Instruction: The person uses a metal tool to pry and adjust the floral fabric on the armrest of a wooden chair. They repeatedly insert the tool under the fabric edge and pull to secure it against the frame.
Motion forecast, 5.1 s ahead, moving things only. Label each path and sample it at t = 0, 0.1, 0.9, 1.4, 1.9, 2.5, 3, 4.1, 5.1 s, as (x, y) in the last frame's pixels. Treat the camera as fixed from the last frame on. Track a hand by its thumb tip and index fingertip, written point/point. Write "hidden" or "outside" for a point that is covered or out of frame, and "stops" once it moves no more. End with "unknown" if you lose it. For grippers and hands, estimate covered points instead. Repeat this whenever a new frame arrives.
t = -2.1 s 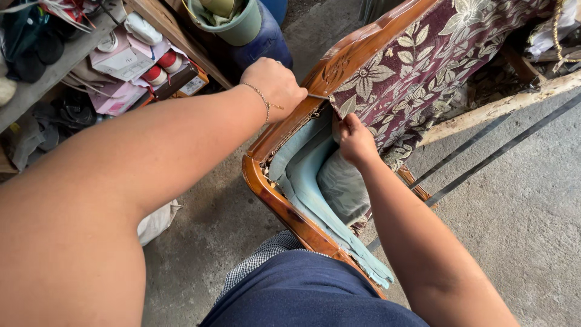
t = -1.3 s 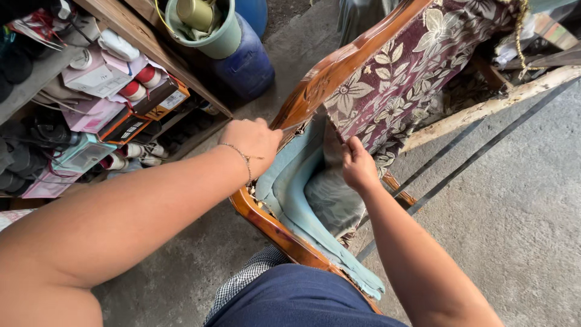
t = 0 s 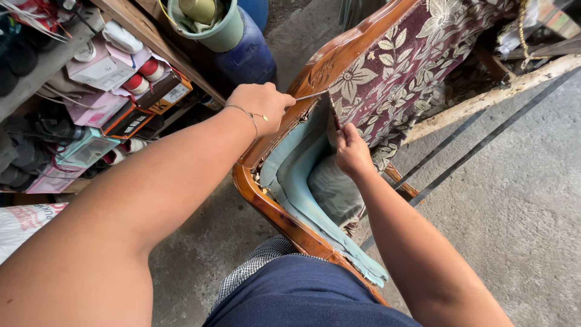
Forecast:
metal screwdriver: (303, 97) (305, 93) (304, 98) (286, 97) (305, 89) (328, 79) hidden (324, 71) (331, 64)
left hand: (280, 113)/(293, 104) (283, 110)/(294, 100) (281, 112)/(289, 103) (316, 118)/(305, 109) (342, 134)/(321, 112) (312, 89)/(310, 81) (336, 91)/(333, 80) (313, 70)/(321, 52) (311, 44)/(312, 31)

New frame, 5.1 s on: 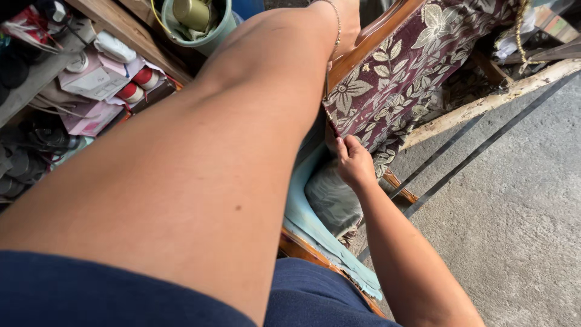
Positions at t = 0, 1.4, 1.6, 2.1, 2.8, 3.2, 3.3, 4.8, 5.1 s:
metal screwdriver: (327, 80) hidden hidden hidden (305, 124) (319, 116) (312, 119) (291, 122) (304, 111)
left hand: (305, 61)/(306, 46) (304, 143)/(304, 139) (309, 119)/(309, 116) (293, 137)/(294, 131) (298, 159)/(299, 143) (312, 144)/(310, 135) (305, 141)/(310, 131) (278, 135)/(287, 121) (292, 123)/(298, 111)
right hand: (338, 139)/(344, 152) (340, 136)/(345, 148) (336, 136)/(341, 146) (342, 137)/(346, 147) (340, 138)/(345, 147) (340, 141)/(344, 149) (340, 141)/(344, 149) (351, 140)/(353, 151) (349, 141)/(353, 153)

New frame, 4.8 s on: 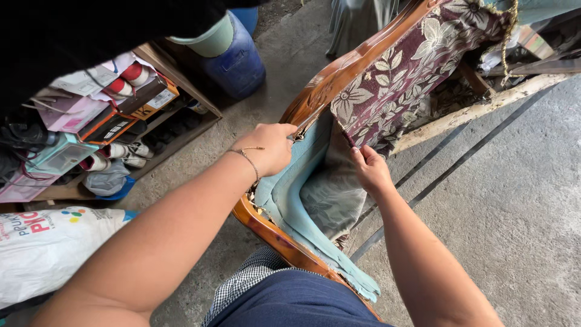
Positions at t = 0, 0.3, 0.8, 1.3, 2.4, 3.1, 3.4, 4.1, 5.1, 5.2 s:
metal screwdriver: (301, 131) (313, 120) (319, 117) (318, 118) (322, 120) (321, 124) (326, 121) (329, 119) (322, 107) (322, 104)
left hand: (289, 143)/(296, 129) (301, 132)/(306, 120) (294, 138)/(307, 128) (290, 137)/(309, 129) (311, 149)/(315, 130) (309, 155)/(313, 137) (310, 154)/(314, 139) (322, 153)/(319, 142) (306, 119)/(305, 119) (298, 112)/(300, 114)

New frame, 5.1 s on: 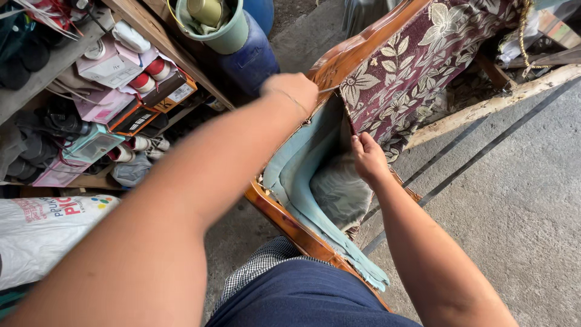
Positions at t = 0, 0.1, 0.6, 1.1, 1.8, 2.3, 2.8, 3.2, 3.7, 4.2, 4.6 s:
metal screwdriver: (324, 91) (325, 87) (320, 91) (325, 93) (321, 87) (326, 90) (325, 105) (332, 102) (335, 102) (336, 78) hidden
left hand: (308, 103)/(308, 104) (300, 95)/(303, 98) (297, 108)/(304, 103) (311, 120)/(314, 113) (303, 100)/(310, 96) (301, 90)/(310, 85) (314, 141)/(320, 116) (323, 140)/(323, 118) (332, 135)/(327, 114) (319, 77)/(318, 77) (339, 108)/(334, 103)
right hand: (354, 136)/(357, 148) (354, 136)/(357, 147) (363, 137)/(364, 147) (361, 138)/(361, 150) (358, 137)/(360, 149) (358, 137)/(360, 146) (369, 137)/(368, 148) (368, 134)/(367, 144) (370, 134)/(370, 147) (351, 135)/(351, 143) (370, 137)/(367, 147)

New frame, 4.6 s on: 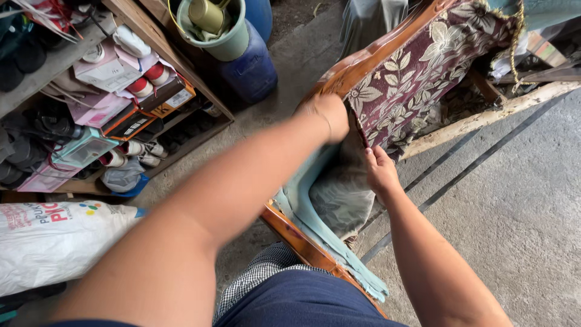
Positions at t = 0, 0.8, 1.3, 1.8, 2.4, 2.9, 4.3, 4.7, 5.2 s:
metal screwdriver: hidden hidden hidden (338, 121) (350, 117) (353, 107) (349, 105) (351, 104) (347, 108)
maroon floral fabric: (414, 80) (413, 79) (413, 78) (413, 72) (429, 71) (432, 69) (430, 67) stops
left hand: (339, 121)/(334, 116) (325, 110)/(324, 108) (325, 98)/(333, 88) (337, 157)/(329, 132) (349, 155)/(341, 128) (355, 151)/(344, 121) (337, 132)/(340, 123) (344, 129)/(349, 120) (343, 132)/(344, 129)
right hand: (367, 149)/(364, 159) (345, 147)/(347, 157) (364, 154)/(365, 163) (380, 128)/(382, 123) (360, 103)/(363, 101) (360, 103)/(362, 106) stops

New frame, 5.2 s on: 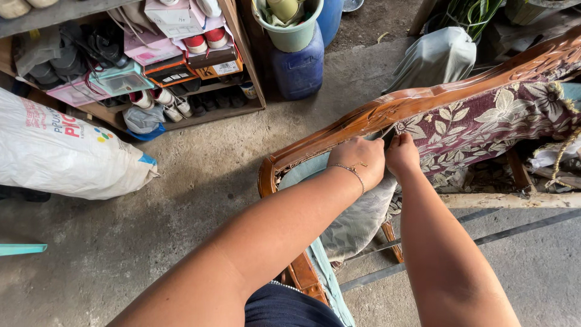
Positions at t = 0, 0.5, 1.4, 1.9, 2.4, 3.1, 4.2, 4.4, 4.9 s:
metal screwdriver: (385, 134) (382, 134) (395, 132) (377, 144) (383, 137) (376, 128) (376, 136) stops
left hand: (373, 156)/(374, 154) (365, 155)/(376, 140) (378, 155)/(380, 152) (357, 173)/(361, 160) (370, 158)/(374, 149) (365, 133)/(357, 122) (366, 151)/(364, 145) (360, 142)/(360, 138) (366, 144)/(364, 143)

